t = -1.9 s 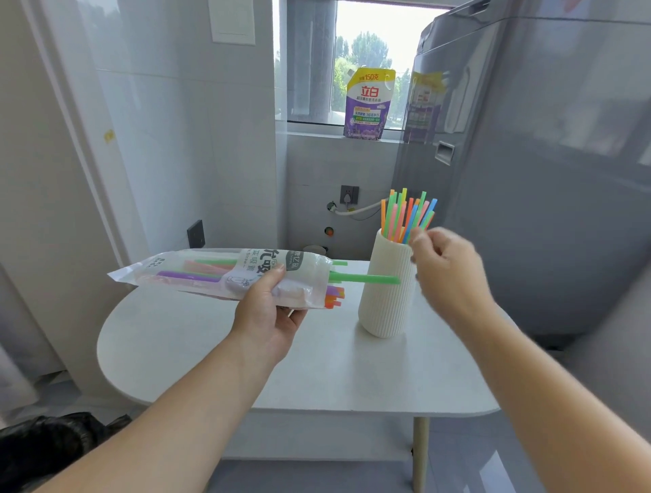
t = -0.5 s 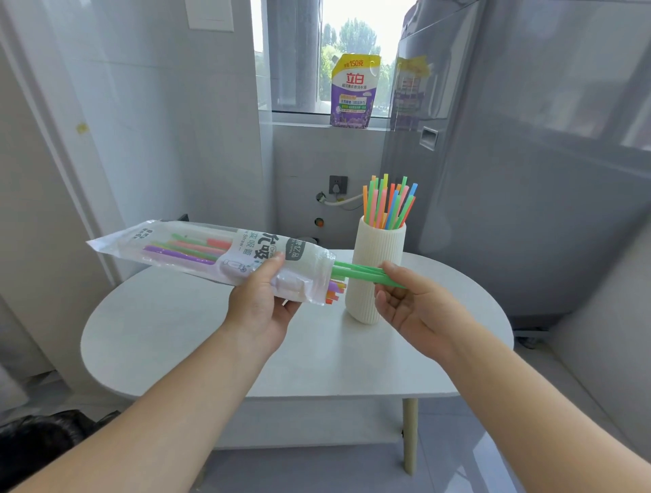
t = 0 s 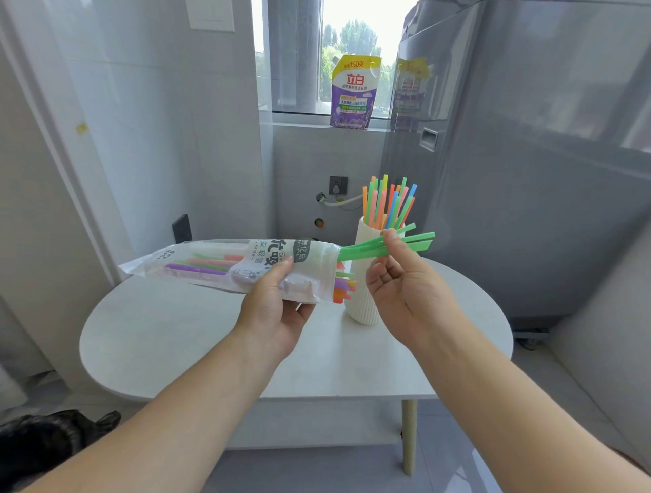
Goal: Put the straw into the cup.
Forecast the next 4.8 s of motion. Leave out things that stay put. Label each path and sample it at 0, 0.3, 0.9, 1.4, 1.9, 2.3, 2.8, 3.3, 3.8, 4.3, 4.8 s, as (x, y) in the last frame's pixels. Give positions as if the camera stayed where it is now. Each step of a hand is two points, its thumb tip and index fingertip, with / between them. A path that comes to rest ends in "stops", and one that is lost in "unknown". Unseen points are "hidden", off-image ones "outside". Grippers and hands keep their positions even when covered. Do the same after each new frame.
clear plastic straw bag: (236, 267) (241, 267) (220, 269) (220, 268) (214, 271) (207, 272) (213, 273) (223, 273) (221, 272) (220, 270) (223, 259)
bunch of green straws: (344, 253) (350, 250) (425, 207) (407, 224) (398, 223) (411, 219) (487, 171) (447, 159) (401, 183) (390, 211) hidden
left hand: (297, 258)/(295, 251) (300, 259)/(302, 253) (280, 256)/(279, 253) (283, 256)/(280, 255) (279, 251)/(272, 254) (271, 256)/(264, 256) (277, 260)/(271, 261) (285, 263)/(277, 263) (285, 262)/(275, 263) (284, 262)/(276, 263) (291, 260)/(284, 256)
right hand: (381, 235)/(374, 234) (393, 228)/(384, 232) (455, 178)/(449, 189) (433, 199)/(425, 211) (420, 200)/(410, 204) (443, 191)/(434, 200) (526, 132)/(516, 149) (465, 117)/(460, 129) (402, 144)/(404, 152) (395, 178)/(408, 159) (383, 254)/(367, 279)

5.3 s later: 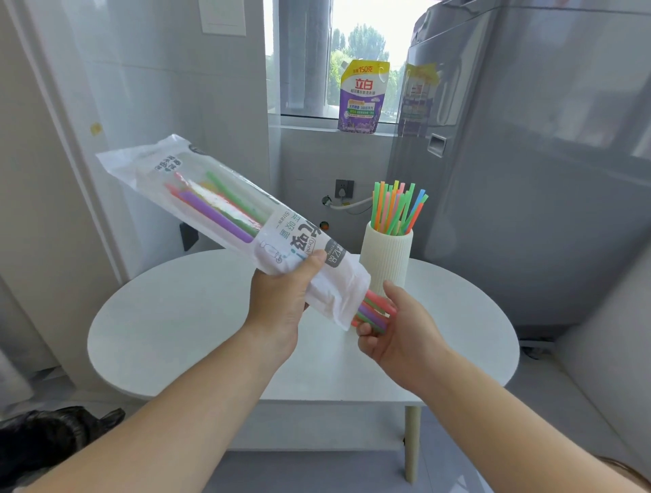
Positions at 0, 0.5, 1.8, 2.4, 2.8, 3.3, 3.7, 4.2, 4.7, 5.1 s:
clear plastic straw bag: (236, 219) (235, 262) (228, 266) (237, 271) (234, 270) (234, 272) (238, 272) (222, 272) (211, 273) (213, 274)
bunch of pink, purple and green straws: (285, 259) (299, 279) (320, 278) (333, 272) (343, 265) (350, 262) (352, 261) (406, 235) (446, 218) (500, 199)
left hand: (321, 257)/(312, 243) (303, 261)/(290, 256) (295, 259)/(281, 254) (305, 262)/(294, 258) (299, 257)/(293, 254) (298, 257)/(289, 255) (302, 257)/(292, 255) (281, 255)/(277, 255) (269, 255)/(264, 255) (274, 257)/(269, 256)
right hand: (377, 286)/(359, 297) (370, 284)/(364, 284) (391, 273)/(383, 277) (378, 254)/(373, 256) (395, 240)/(388, 250) (397, 235)/(392, 244) (392, 232)/(387, 244) (430, 211)/(423, 222) (478, 186)/(474, 195) (534, 164)/(532, 173)

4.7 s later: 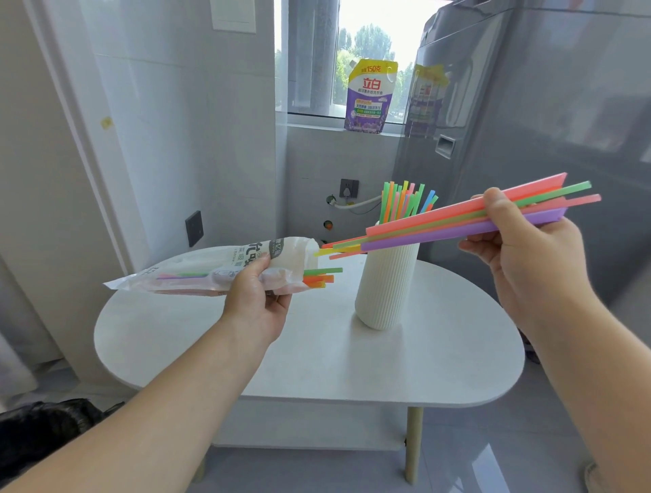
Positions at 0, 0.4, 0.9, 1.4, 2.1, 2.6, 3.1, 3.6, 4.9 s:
clear plastic straw bag: (219, 269) (221, 271) (224, 269) (229, 268) (233, 269) (237, 269) (241, 269) (242, 267) (243, 237)
bunch of pink, purple and green straws: (458, 220) (513, 202) (523, 172) (482, 162) (457, 163) (426, 176) (400, 216) hidden hidden
left hand: (277, 252)/(271, 253) (282, 255)/(276, 254) (288, 256)/(281, 254) (293, 257)/(286, 256) (296, 259)/(284, 255) (299, 259)/(288, 256) (301, 260)/(291, 256) (302, 260)/(292, 256) (313, 248)/(311, 249)
right hand: (491, 188)/(487, 198) (548, 167)/(546, 177) (552, 125)/(552, 140) (499, 119)/(501, 137) (458, 131)/(464, 146) (422, 139)/(433, 148) (382, 180)/(409, 160) (394, 177)/(399, 154) (379, 283)/(368, 296)

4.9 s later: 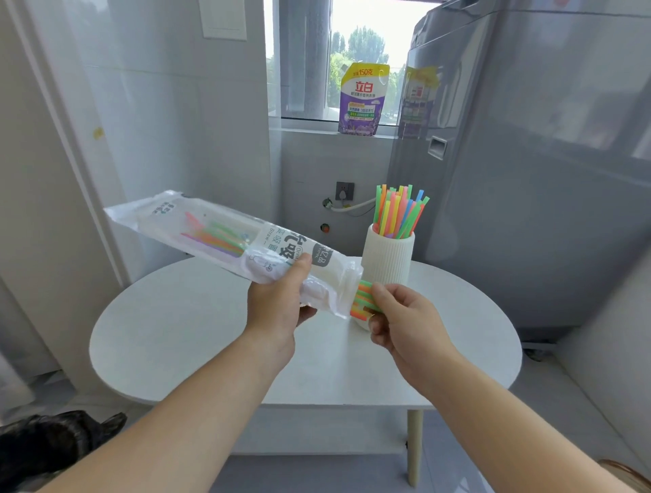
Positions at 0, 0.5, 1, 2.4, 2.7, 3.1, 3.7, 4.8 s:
clear plastic straw bag: (236, 244) (238, 267) (244, 271) (231, 277) (234, 276) (237, 275) (238, 275) (242, 273)
bunch of green and orange straws: (297, 274) (323, 273) (330, 272) (450, 227) (507, 194) (503, 159) (464, 145) (440, 136)
left hand: (306, 253)/(305, 254) (301, 261)/(295, 261) (308, 265)/(301, 264) (285, 258)/(286, 262) (290, 259)/(289, 263) (294, 261)/(291, 263) stops
right hand: (373, 287)/(362, 300) (402, 273)/(394, 284) (397, 261)/(385, 266) (492, 201)/(479, 211) (543, 151)/(536, 169) (530, 112)/(522, 136) (472, 102)/(477, 115) (441, 93)/(451, 106)

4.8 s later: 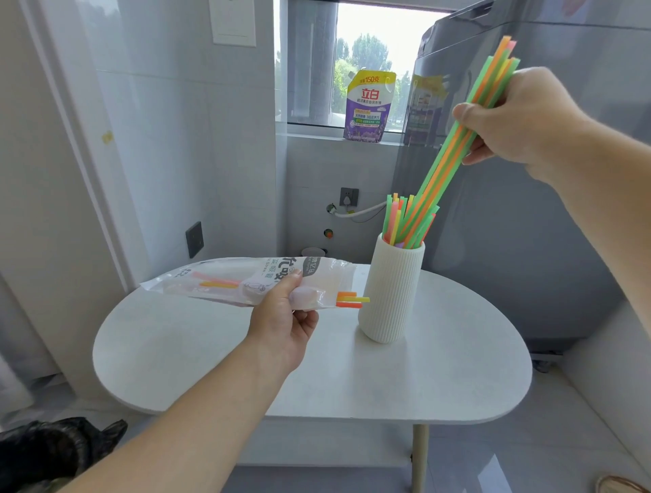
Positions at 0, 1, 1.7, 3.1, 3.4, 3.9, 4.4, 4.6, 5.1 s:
bunch of green and orange straws: (455, 147) (446, 152) (436, 161) (433, 172) (427, 197) (422, 206) (413, 213) (412, 214) (405, 219)
right hand: (456, 105)/(466, 118) (446, 115)/(453, 122) (431, 129)/(435, 129) (423, 134)/(439, 137) (420, 162)/(431, 168) (405, 169)/(421, 181) (395, 183)/(415, 183) (397, 190)/(416, 175) (392, 179)/(426, 139)

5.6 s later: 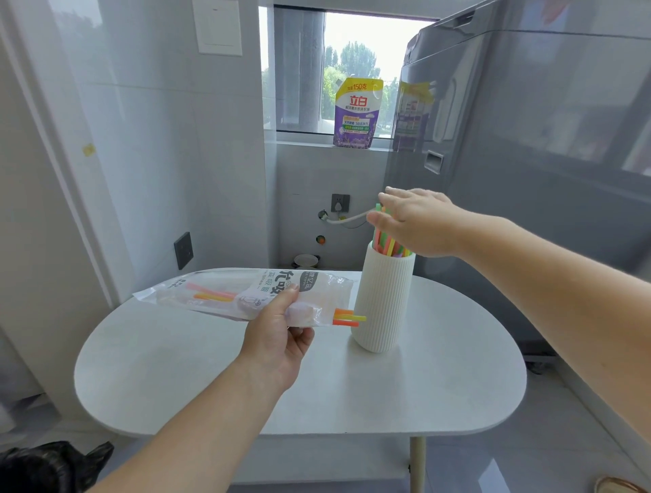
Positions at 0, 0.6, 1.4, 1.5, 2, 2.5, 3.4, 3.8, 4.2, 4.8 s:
clear plastic straw bag: (245, 295) (233, 254) (227, 229) (227, 233) (215, 250) (238, 267) (239, 281) (248, 282) (236, 286) (226, 291)
bunch of orange, pink and purple straws: (278, 306) (273, 281) (290, 287) (290, 288) (315, 301) (337, 306) (352, 286) (366, 281) (410, 271) (521, 206)
left hand: (302, 286)/(299, 286) (312, 272)/(307, 263) (319, 266)/(316, 254) (315, 266)/(309, 253) (296, 263)/(289, 254) (303, 267)/(298, 265) (304, 270)/(301, 265) (314, 269)/(308, 267) (292, 267)/(290, 270) (283, 269)/(278, 273)
right hand: (370, 212)/(382, 206) (390, 292)/(361, 315) (361, 321)/(347, 329) (363, 322)/(349, 327) (376, 324)/(370, 324) (396, 310)/(392, 310) (369, 269)/(360, 269) (386, 261)/(376, 264) (429, 246)/(418, 259) (530, 175)/(527, 192)

